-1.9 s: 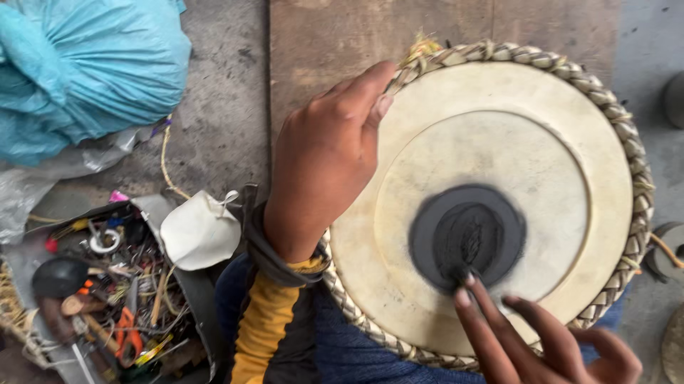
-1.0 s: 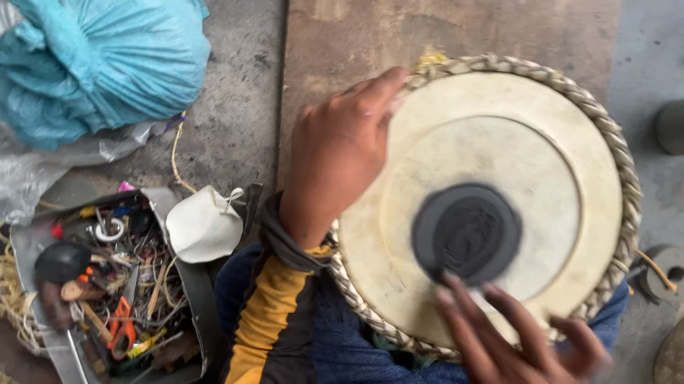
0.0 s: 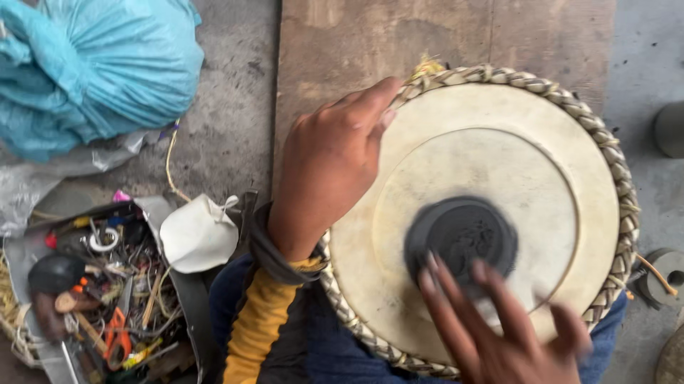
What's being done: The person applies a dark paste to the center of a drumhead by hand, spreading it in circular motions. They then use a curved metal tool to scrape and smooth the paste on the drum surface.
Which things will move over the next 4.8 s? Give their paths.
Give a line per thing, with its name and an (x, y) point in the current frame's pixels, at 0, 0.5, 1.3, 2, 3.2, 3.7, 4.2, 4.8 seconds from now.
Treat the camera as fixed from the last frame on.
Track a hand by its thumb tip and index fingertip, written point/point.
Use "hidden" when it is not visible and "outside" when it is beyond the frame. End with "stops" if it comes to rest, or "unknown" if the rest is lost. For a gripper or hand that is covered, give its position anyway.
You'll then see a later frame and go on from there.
tabla drum with braided rim: (477, 222) (471, 231) (469, 217) (461, 225) (463, 214) (472, 216) stops
right hand: (440, 312)/(438, 247) (495, 327)/(474, 282) (470, 325)/(455, 286) (446, 316)/(433, 282) (451, 319)/(450, 278) (465, 314)/(471, 263) (446, 303)/(467, 240) (464, 329)/(472, 293)

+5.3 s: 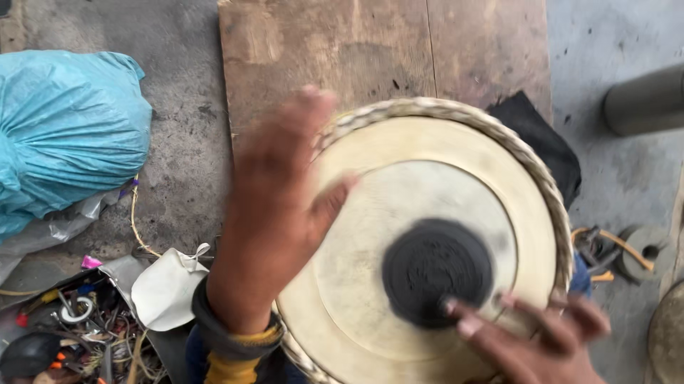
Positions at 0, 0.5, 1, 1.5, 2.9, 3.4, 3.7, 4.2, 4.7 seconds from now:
tabla drum with braided rim: (419, 254) (436, 238) (437, 239) (438, 241) (436, 253) (431, 251) (436, 251) (429, 251) (442, 250)
left hand: (357, 180)/(320, 98) (364, 199)/(331, 122) (368, 193)/(339, 114) (372, 191)/(342, 113) (372, 196)/(350, 125) (373, 194)/(346, 121) (373, 192)/(348, 119) (371, 187)/(343, 111) (378, 188)/(351, 110)
right hand: (441, 329)/(448, 308) (465, 334)/(459, 290) (461, 337)/(477, 272) (460, 340)/(464, 284) (435, 320)/(441, 267) (421, 341)/(462, 255) (462, 323)/(457, 282) (437, 328)/(457, 252) (454, 327)/(447, 286)

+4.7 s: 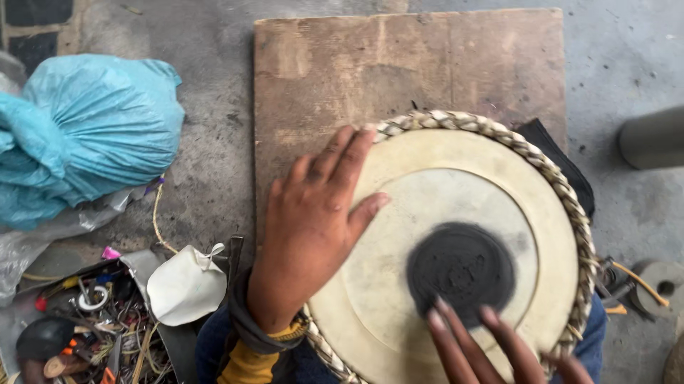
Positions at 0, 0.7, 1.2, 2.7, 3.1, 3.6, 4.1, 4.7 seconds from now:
right hand: (456, 339)/(450, 296) (448, 342)/(468, 268) (457, 342)/(439, 301) (478, 349)/(473, 296) (479, 300)/(476, 260) (485, 307)/(475, 264) (486, 334)/(455, 302) (493, 308)/(498, 265)

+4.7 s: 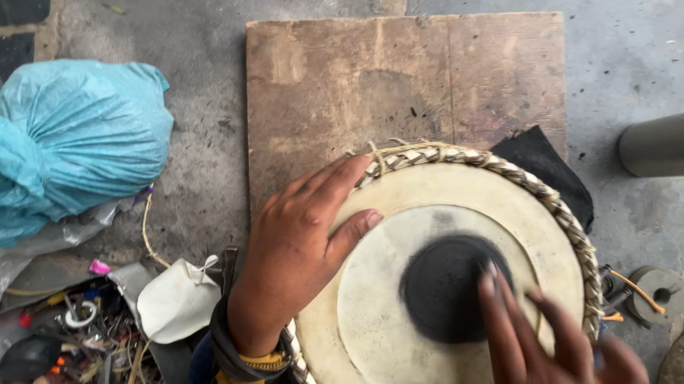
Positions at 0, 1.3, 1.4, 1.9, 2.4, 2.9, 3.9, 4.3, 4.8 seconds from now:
left hand: (380, 212)/(363, 153) (383, 210)/(366, 151) (383, 211)/(366, 152) (381, 210)/(364, 155) (378, 210)/(362, 152) (328, 208)/(306, 176) (384, 211)/(367, 150) stops
right hand: (490, 330)/(496, 286) (448, 329)/(439, 289) (468, 322)/(459, 282) (441, 331)/(433, 296) (488, 373)/(471, 339) (512, 358)/(564, 295) outside/(460, 296) (439, 340)/(448, 276) (447, 329)/(428, 296)

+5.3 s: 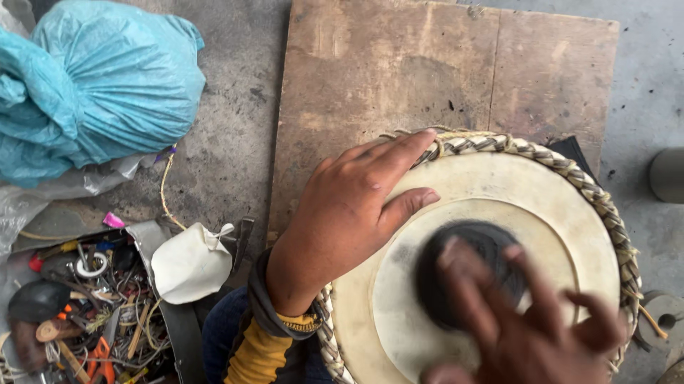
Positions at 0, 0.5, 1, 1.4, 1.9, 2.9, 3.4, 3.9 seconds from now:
tabla drum with braided rim: (478, 286) (473, 287) (473, 289) (472, 290) (475, 286) (465, 288) stops
right hand: (477, 330)/(480, 278) (455, 348)/(483, 263) (453, 342)/(453, 282) (467, 330)/(464, 283) (471, 327)/(459, 291) (485, 332)/(478, 287) (512, 325)/(495, 283) (466, 347)/(484, 265)

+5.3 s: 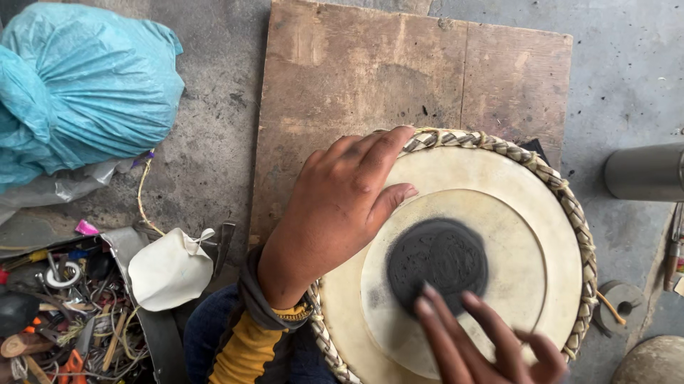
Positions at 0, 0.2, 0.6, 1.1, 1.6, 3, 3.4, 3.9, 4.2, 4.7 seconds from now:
tabla drum with braided rim: (453, 269) (450, 270) (449, 276) (446, 266) (460, 273) (445, 280) (452, 283) (448, 277) stops
right hand: (434, 338)/(434, 287) (435, 331)/(450, 262) (462, 332)/(447, 295) (428, 339)/(444, 255) (438, 318)/(439, 264) (408, 365)/(425, 285) (427, 333)/(432, 281) (431, 326)/(429, 285) (441, 333)/(434, 284) (455, 322)/(447, 279)

